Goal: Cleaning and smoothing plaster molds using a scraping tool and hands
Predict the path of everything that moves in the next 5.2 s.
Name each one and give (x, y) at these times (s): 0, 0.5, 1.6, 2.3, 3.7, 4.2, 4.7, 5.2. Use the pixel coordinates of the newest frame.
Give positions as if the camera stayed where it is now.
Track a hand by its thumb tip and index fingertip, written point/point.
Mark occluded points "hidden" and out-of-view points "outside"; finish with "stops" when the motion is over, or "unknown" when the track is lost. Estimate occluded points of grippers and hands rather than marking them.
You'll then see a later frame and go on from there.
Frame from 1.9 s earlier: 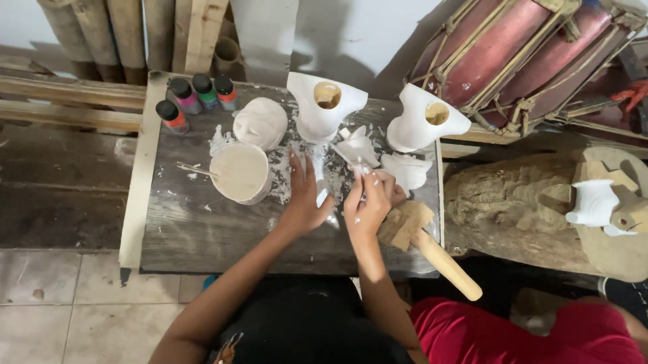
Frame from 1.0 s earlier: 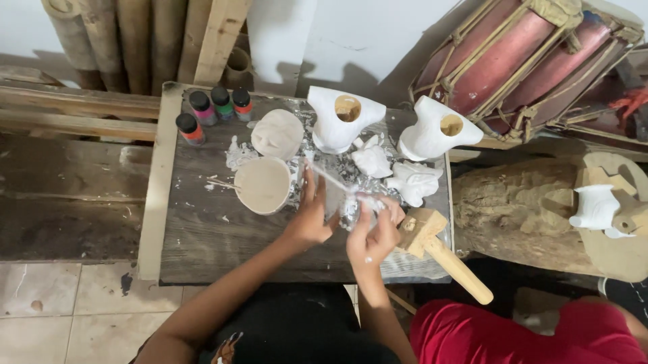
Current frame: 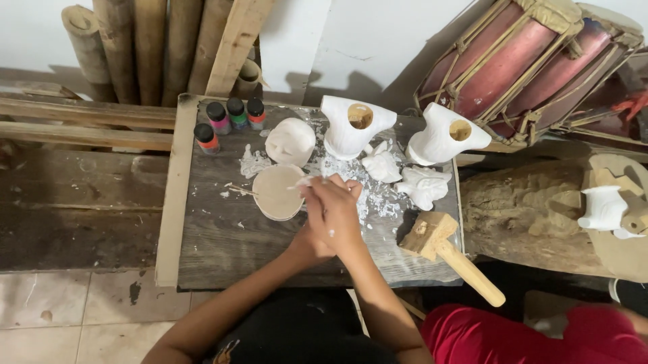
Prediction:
thin white-coated paintbrush: (307, 182) (340, 170) (385, 130) (378, 148) (388, 143) (384, 145) (389, 144) (389, 131)
left hand: (341, 237)/(339, 206) (347, 230)/(336, 188) (355, 209)/(332, 167) (355, 205)/(331, 162) (355, 209)/(332, 164) stops
right hand: (303, 190)/(303, 198) (371, 163)/(362, 166) (416, 135)/(411, 143) (392, 151)/(393, 166) (408, 151)/(405, 163) (405, 150)/(400, 158) (409, 149)/(406, 157) (414, 137)/(410, 148)

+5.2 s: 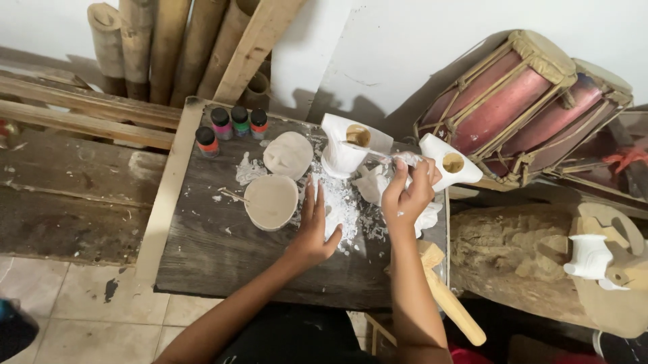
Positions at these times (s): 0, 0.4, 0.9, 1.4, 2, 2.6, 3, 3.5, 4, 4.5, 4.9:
thin white-coated paintbrush: (382, 155) (385, 139) (379, 159) (299, 201) (293, 196) (329, 193) (412, 163) (417, 166) (422, 151) (420, 158) (417, 170)
left hand: (341, 229)/(322, 183) (340, 228)/(321, 179) (343, 228)/(324, 183) (333, 243)/(327, 194) (338, 245)/(331, 208) (337, 245)/(322, 196) (337, 241)/(323, 192) (344, 237)/(328, 190) (365, 202)/(356, 153) (363, 179)/(365, 146) (356, 178)/(366, 149)
right hand: (405, 164)/(401, 174) (410, 148)/(408, 163) (394, 163)/(395, 181) (292, 210)/(293, 209) (286, 205)/(288, 209) (364, 190)/(357, 186) (458, 177)/(450, 177) (453, 174)/(443, 175) (456, 158)/(446, 158) (457, 166)/(447, 167) (451, 175)/(441, 178)

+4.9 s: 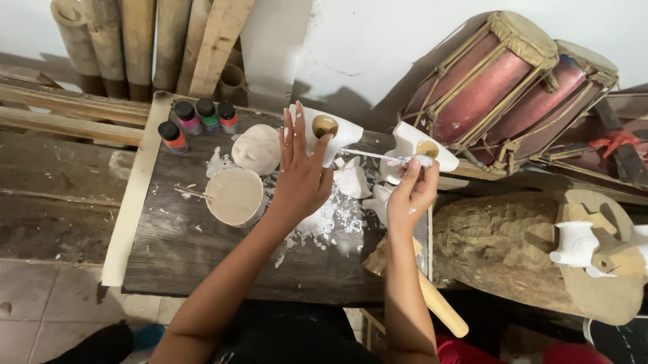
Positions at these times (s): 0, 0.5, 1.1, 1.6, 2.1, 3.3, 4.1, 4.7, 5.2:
thin white-coated paintbrush: (385, 157) (394, 134) (389, 156) (389, 143) (391, 141) (388, 154) (396, 152) stops
left hand: (321, 167)/(330, 136) (320, 166)/(330, 136) (318, 165)/(329, 136) (319, 161)/(329, 135) (318, 160)/(327, 135) (317, 153)/(326, 140) stops
right hand: (420, 161)/(410, 165) (429, 139)/(418, 142) (425, 162)/(415, 166) (419, 146)/(412, 156) (425, 148)/(417, 153) (412, 161)/(406, 169) (424, 164)/(416, 170) (417, 162)/(411, 171) (417, 161)/(412, 172)

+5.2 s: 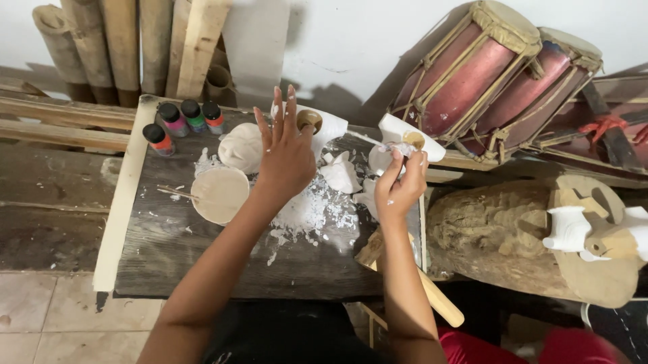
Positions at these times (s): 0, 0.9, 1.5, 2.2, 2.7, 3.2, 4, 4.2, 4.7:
thin white-coated paintbrush: (380, 144) (341, 178) (227, 183) (259, 187) (331, 160) (340, 130) (336, 127) (335, 143) (339, 123)
left hand: (305, 148)/(309, 133) (240, 169)/(259, 138) (191, 169)/(204, 147) (186, 147)/(198, 132) (199, 146)/(211, 131) (197, 148)/(208, 132) (189, 150)/(200, 132) (194, 147)/(206, 128) (215, 149)/(222, 131)
right hand: (401, 152)/(397, 164) (371, 191)/(363, 193) (222, 193)/(222, 194) (283, 177)/(275, 182) (368, 163)/(358, 159) (375, 136)/(368, 136) (371, 133)/(362, 133) (370, 143)/(361, 149) (374, 124)/(365, 128)

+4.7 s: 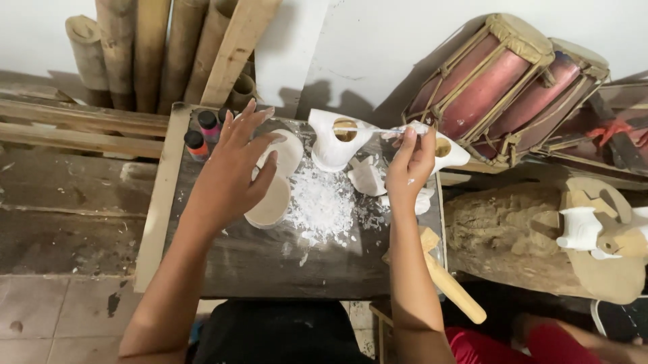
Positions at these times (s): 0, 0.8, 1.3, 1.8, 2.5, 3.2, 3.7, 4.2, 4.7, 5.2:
thin white-coated paintbrush: (381, 130) (374, 120) (373, 153) (371, 142) (359, 135) (350, 155) (373, 155) (371, 162) (366, 175) (367, 174)
right hand: (415, 132)/(405, 135) (408, 120)/(400, 123) (404, 156)/(397, 164) (402, 146)/(394, 152) (386, 137)/(381, 147) (368, 158)/(363, 164) (392, 166)/(388, 172) (399, 166)/(391, 172) (388, 180)/(381, 187) (381, 180)/(376, 184)

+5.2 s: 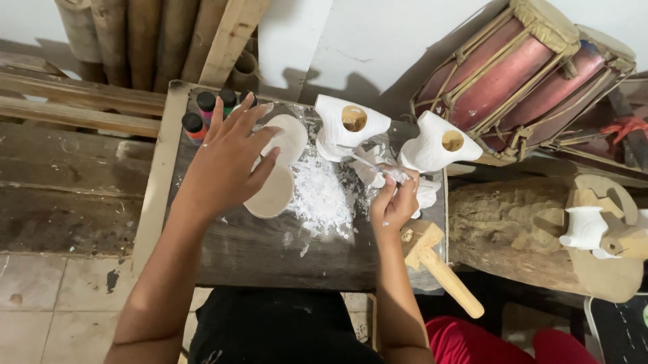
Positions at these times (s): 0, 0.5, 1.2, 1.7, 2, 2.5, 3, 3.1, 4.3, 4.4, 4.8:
thin white-coated paintbrush: (376, 167) (360, 174) (357, 171) (374, 170) (377, 170) (395, 162) (398, 156) (402, 151) (419, 144) (412, 149) (413, 149)
left hand: (276, 153)/(277, 135) (284, 162)/(285, 144) (281, 168)/(284, 150) (284, 166)/(286, 148) (290, 166)/(292, 148) (314, 160)/(317, 142) (326, 138)/(346, 132) (327, 141)/(355, 127) (332, 143)/(346, 139) stops
right hand: (391, 174)/(385, 178) (374, 182)/(369, 186) (374, 183)/(370, 188) (393, 184)/(387, 185) (395, 175)/(387, 180) (419, 171)/(411, 177) (417, 159)/(419, 173) (429, 157)/(426, 163) (451, 148)/(441, 150) (439, 151)/(431, 151) (440, 155)/(431, 154)

